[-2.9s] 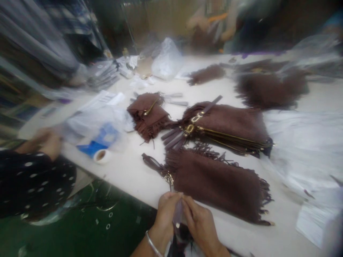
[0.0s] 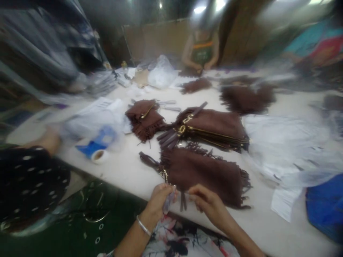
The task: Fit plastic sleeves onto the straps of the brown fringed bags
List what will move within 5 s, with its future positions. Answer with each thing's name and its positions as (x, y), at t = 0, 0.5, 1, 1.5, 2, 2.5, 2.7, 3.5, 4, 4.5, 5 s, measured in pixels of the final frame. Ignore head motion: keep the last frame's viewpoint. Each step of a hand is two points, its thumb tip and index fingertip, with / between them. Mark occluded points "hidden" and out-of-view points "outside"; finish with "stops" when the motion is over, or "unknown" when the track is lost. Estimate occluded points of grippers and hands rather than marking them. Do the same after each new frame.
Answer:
small clear plastic sleeve: (168, 202) (169, 200) (172, 203) (172, 202) (173, 202) (174, 204) (174, 205) (177, 206) stops
left hand: (176, 187)/(174, 190) (174, 189)/(172, 190) (176, 192)/(173, 190) (176, 184)/(173, 191) (177, 188)/(175, 190) (176, 189)/(175, 190) (177, 189)/(175, 190) (178, 191)/(178, 192) (178, 193)/(178, 193) (180, 193)/(177, 193) (180, 195)/(179, 196)
right hand: (194, 196)/(192, 197) (182, 190)/(175, 191) (179, 188)/(174, 190) (178, 191)/(173, 185) (182, 189)/(178, 185) (183, 190)/(180, 191) (182, 190)/(180, 194) (180, 198)/(175, 194) (180, 199)/(176, 197) (182, 199)/(176, 193) (184, 202)/(177, 194)

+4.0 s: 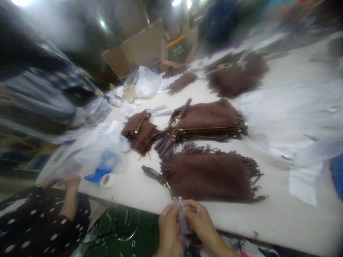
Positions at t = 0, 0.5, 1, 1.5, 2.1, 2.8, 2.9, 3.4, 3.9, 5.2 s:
small clear plastic sleeve: (183, 218) (184, 218) (184, 218) (182, 220) (184, 222) (183, 222) (183, 223) (185, 221) (198, 200) (198, 200)
left hand: (181, 203)/(182, 202) (183, 201)/(181, 203) (183, 204)/(184, 205) (182, 202)/(186, 207) (183, 204)/(188, 208) (177, 205)/(187, 207) (184, 207)/(187, 211) (177, 204)/(183, 212) (162, 188)/(164, 182) unknown
right hand: (183, 208)/(180, 207) (185, 208)/(179, 203) (187, 211)/(180, 203) (183, 207)/(185, 204) (184, 211)/(193, 208) (182, 214)/(189, 206) (183, 219)/(188, 206) (202, 211)/(196, 199) (216, 190)/(206, 182) (291, 156)/(274, 149)

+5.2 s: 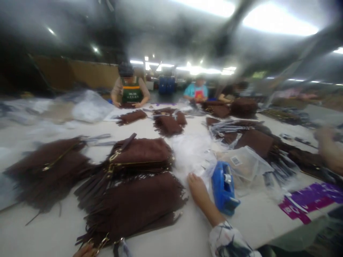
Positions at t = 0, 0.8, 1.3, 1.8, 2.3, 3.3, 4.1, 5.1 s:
small clear plastic sleeve: hidden (174, 204) outside outside outside outside outside outside
right hand: (194, 182)/(187, 177) (174, 223)/(173, 222) outside outside outside outside outside outside

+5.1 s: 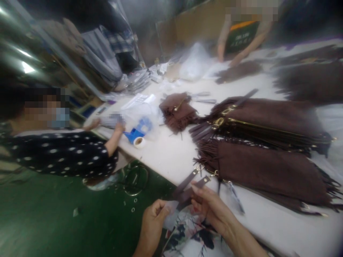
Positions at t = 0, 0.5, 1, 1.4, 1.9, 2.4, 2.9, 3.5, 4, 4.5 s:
small clear plastic sleeve: (171, 215) (181, 218) (180, 217) (182, 215) (186, 219) (185, 217) (186, 217) (186, 213) (186, 211) (192, 211)
brown bag wrist strap with gold clasp: (182, 195) (184, 193) (184, 193) (185, 193) (185, 194) (186, 194) (188, 197) stops
left hand: (172, 205)/(173, 211) (179, 210)/(175, 215) (180, 212)/(175, 213) (180, 209)/(177, 213) (185, 210)/(181, 218) (184, 207)/(184, 215) (187, 207)/(183, 214) (186, 208)/(184, 215) (184, 208)/(184, 213) (185, 208)/(187, 207)
right hand: (193, 189)/(193, 184) (189, 192)/(190, 187) (192, 191)/(193, 188) (195, 192)/(196, 189) (198, 192)/(198, 189) (198, 194)/(199, 191) (198, 196)/(199, 193) (198, 195)/(198, 193) (198, 195)/(199, 192) (199, 194)/(199, 190)

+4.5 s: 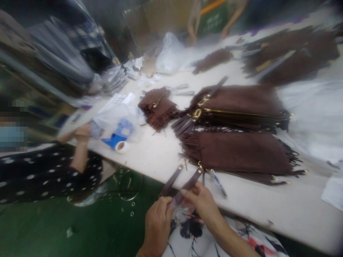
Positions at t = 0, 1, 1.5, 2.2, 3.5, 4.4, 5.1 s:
small clear plastic sleeve: (178, 208) (181, 210) (180, 210) (177, 207) (173, 206) (171, 209) (180, 218)
brown bag wrist strap with gold clasp: (176, 193) (180, 189) (176, 185) (174, 185) (172, 184) (171, 185) (174, 188)
left hand: (171, 206)/(173, 204) (179, 198)/(181, 206) (176, 194)/(177, 207) (173, 191)/(176, 204) (176, 194)/(177, 199) (174, 199)/(177, 196) (186, 206)/(188, 202)
right hand: (183, 190)/(183, 185) (187, 189)/(185, 188) (185, 201)/(186, 203) (186, 193)/(185, 197) (187, 203)/(180, 200) (200, 179)/(188, 175) (193, 203)/(187, 199)

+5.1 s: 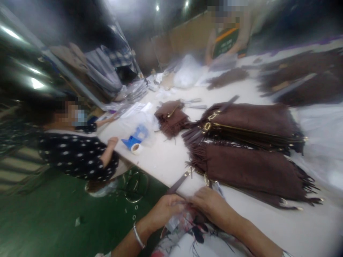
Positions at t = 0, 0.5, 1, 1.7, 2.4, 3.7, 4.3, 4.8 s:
small clear plastic sleeve: (180, 216) (185, 218) (184, 203) (179, 203) (183, 199) (181, 193) (184, 192) (187, 191)
brown bag wrist strap with gold clasp: (177, 190) (177, 188) (180, 185) (179, 185) (179, 183) (180, 181) (181, 180) (182, 179)
left hand: (187, 206)/(189, 205) (194, 209)/(199, 207) (192, 199)/(196, 200) (177, 194)/(181, 200) (190, 190)/(190, 198) (184, 192)/(181, 199) (190, 192)/(185, 197) (195, 186)/(190, 195)
right hand: (193, 207)/(188, 203) (194, 209)/(191, 205) (199, 194)/(199, 196) (197, 188)/(195, 191) (192, 190)/(193, 192) (194, 187)/(193, 188) (198, 185)/(194, 182) (199, 186)/(200, 183)

